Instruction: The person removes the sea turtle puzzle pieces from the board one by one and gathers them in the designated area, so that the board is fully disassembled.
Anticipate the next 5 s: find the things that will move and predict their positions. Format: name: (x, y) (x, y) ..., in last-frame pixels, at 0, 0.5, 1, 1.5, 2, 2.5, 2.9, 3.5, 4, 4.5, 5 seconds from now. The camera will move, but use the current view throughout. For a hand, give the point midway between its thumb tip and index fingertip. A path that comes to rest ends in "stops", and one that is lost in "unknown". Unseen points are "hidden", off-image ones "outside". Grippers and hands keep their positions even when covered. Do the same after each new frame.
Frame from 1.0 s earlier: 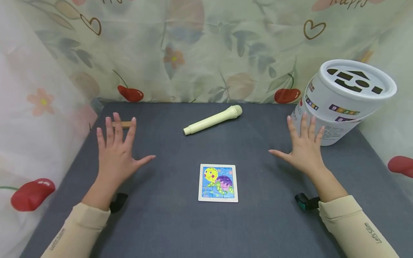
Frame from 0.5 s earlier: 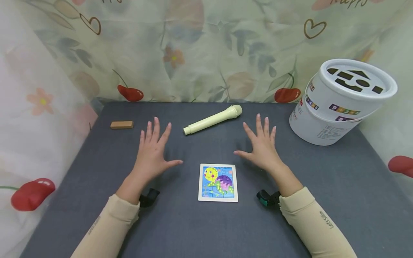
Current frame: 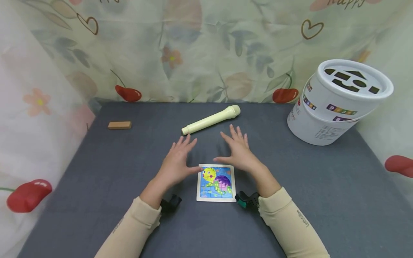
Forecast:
blue corner puzzle piece with yellow turtle face: (206, 172) (206, 172) (206, 172) (206, 172) (206, 173) (206, 172) (206, 172) (206, 172) (207, 170) (221, 165) (240, 163)
left hand: (200, 153) (204, 168) stops
right hand: (218, 145) (207, 162) (206, 169) (207, 170) (206, 169) (205, 168) (206, 167) (207, 166) (207, 165) (221, 160) (240, 158)

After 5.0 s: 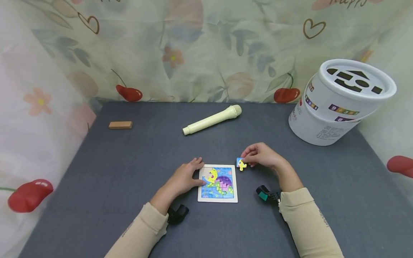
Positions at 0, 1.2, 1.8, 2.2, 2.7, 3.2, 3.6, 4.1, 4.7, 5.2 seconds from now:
right hand: (241, 158) (245, 160) (245, 160) (241, 156) (219, 163) (213, 168) stops

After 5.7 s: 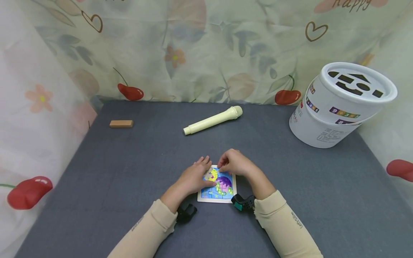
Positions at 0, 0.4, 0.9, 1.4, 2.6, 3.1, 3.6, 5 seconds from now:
blue and yellow edge puzzle piece: (217, 173) (217, 172) (217, 172) (221, 171) (261, 164) (260, 165) (260, 166) hidden
right hand: (218, 169) (219, 169) (218, 168) (222, 166) (260, 160) (259, 161) (259, 162) (231, 167)

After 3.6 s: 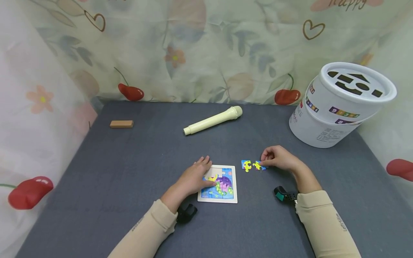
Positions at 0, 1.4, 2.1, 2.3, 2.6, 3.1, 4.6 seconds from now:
right hand: (259, 162) (231, 167) (225, 170) (225, 169) (225, 168) (225, 169) (227, 166)

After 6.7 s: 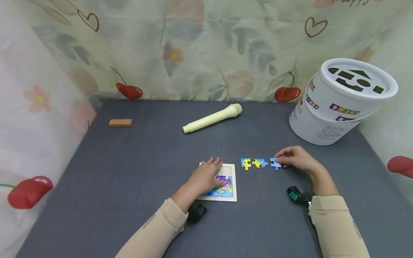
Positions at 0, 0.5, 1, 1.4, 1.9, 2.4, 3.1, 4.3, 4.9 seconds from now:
right hand: (273, 159) (272, 160) (272, 160) (272, 160) (272, 160) (271, 163) (252, 157) (207, 173) (207, 176)

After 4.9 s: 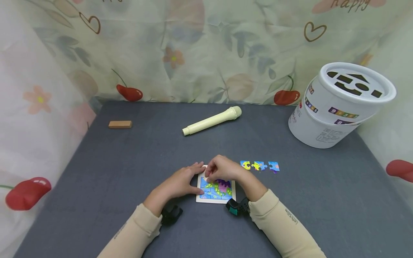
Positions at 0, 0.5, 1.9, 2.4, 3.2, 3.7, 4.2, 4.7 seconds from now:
blue edge puzzle piece with turtle chin and foot: (206, 183) (206, 183) (206, 183) (206, 183) (208, 176) (222, 177) (236, 177) (246, 179)
right hand: (207, 178) (208, 178) (207, 179) (207, 179) (209, 172) (223, 172) (237, 172) (247, 174)

